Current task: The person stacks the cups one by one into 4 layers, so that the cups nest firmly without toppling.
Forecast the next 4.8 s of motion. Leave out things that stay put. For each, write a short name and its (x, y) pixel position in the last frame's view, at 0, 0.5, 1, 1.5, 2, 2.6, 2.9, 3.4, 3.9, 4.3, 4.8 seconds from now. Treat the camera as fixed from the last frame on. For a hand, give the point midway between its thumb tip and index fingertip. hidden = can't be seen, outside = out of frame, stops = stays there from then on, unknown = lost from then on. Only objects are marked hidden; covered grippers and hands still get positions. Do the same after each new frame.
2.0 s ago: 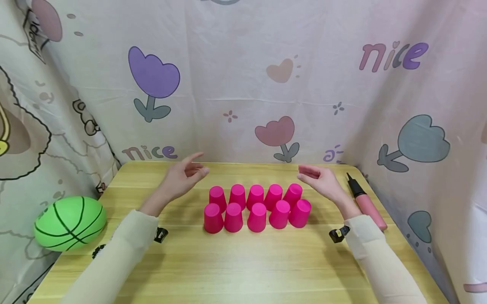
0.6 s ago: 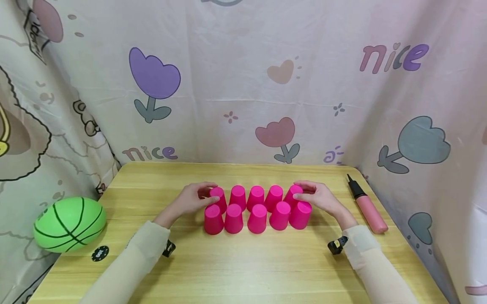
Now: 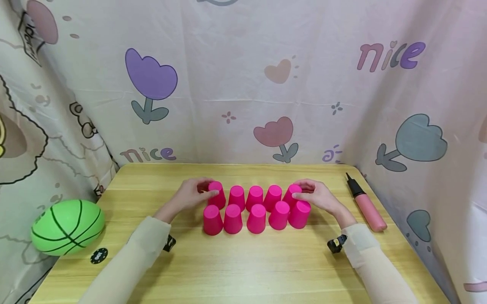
pink plastic cup: (217, 194) (219, 177) (219, 172) stops
pink plastic cup: (292, 195) (292, 195) (292, 195) (292, 195) (288, 181) (260, 161) (247, 161) (239, 168) (235, 173) stops
left hand: (211, 189) (214, 171) (213, 166) (212, 166) (212, 166) (213, 165) (213, 166) (211, 162) (208, 171) (210, 198) (207, 215)
right hand: (290, 191) (289, 191) (290, 192) (289, 191) (286, 173) (256, 154) (241, 154) (231, 162) (228, 166) (231, 162) (253, 157)

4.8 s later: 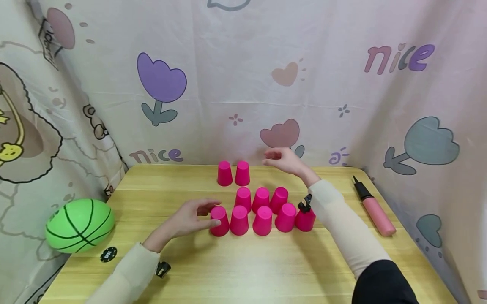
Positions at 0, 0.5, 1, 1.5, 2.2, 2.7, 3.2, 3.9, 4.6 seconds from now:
pink plastic cup: (219, 221) (218, 217) (211, 197) (208, 182) (208, 176) stops
pink plastic cup: (305, 220) (305, 220) (305, 220) (307, 216) (307, 215) (306, 215) (308, 209) (293, 176) (269, 170)
left hand: (215, 215) (214, 212) (206, 191) (202, 175) (202, 169) (202, 169) (200, 166) (207, 182) (234, 207)
right hand: (260, 159) (289, 174) (301, 197) (304, 209) (305, 210) (305, 210) (306, 204) (290, 172) (264, 165)

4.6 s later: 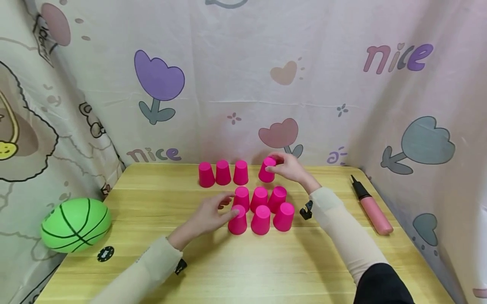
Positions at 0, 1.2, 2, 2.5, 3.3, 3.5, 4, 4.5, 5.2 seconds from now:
pink plastic cup: (267, 170) (257, 173) stops
pink plastic cup: (237, 220) (238, 220) (231, 216) (216, 189) (211, 162) (211, 160) (211, 156) stops
left hand: (233, 206) (235, 217) (229, 213) (212, 184) (207, 156) (206, 154) (206, 150) stops
right hand: (262, 164) (252, 167) (260, 161) (276, 178) (282, 204) (280, 209) (278, 213) (278, 214) (282, 211)

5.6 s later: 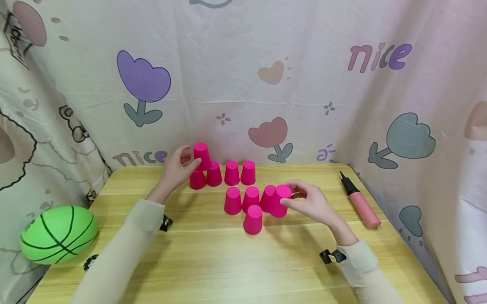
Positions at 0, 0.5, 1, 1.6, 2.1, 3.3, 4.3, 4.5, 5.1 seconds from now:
pink plastic cup: (280, 201) (267, 172) (252, 158) (245, 156) stops
pink plastic cup: (233, 200) (233, 200) (233, 200) (233, 201) (233, 201) (226, 181) (224, 152) stops
left hand: (189, 154) (201, 176) (222, 193) (229, 196) (230, 197) (220, 177) (218, 147) stops
right hand: (278, 196) (267, 165) (249, 151) (239, 150) (238, 148) (252, 148) (265, 187) (266, 190) (266, 194)

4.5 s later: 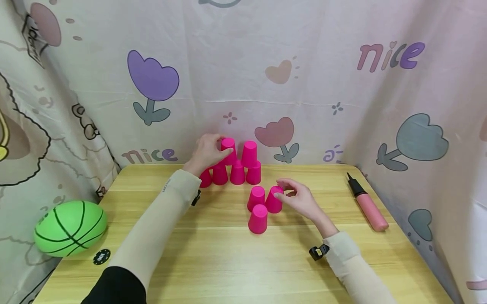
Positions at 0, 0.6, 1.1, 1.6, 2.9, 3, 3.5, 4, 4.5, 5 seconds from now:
pink plastic cup: (274, 199) (274, 200) (275, 200) (277, 196) (259, 138) (256, 136) (247, 133) (242, 133) stops
left hand: (223, 146) (222, 148) (221, 146) (221, 143) (254, 215) (256, 217) stops
right hand: (272, 189) (271, 193) (271, 195) (273, 191) (255, 129) (252, 128) (242, 124) (236, 124) stops

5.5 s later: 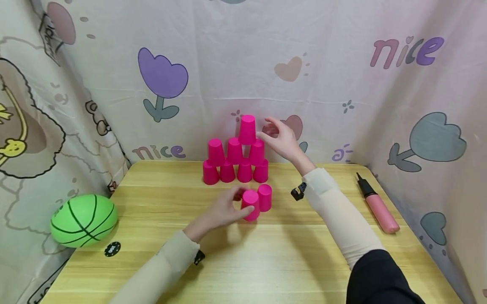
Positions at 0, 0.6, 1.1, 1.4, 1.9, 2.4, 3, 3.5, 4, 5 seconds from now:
pink plastic cup: (250, 205) (224, 154) (224, 133) stops
pink plastic cup: (264, 198) (264, 198) (264, 198) (265, 197) (264, 197) (264, 197) (265, 198) (267, 196) (265, 170) (239, 109)
left hand: (247, 202) (220, 148) (219, 126) (219, 123) (219, 122) (218, 121) (196, 151) (201, 163) stops
right hand: (257, 125) (259, 167) (259, 187) (259, 191) (259, 194) (260, 195) (262, 195) (264, 193) (262, 166) (234, 102)

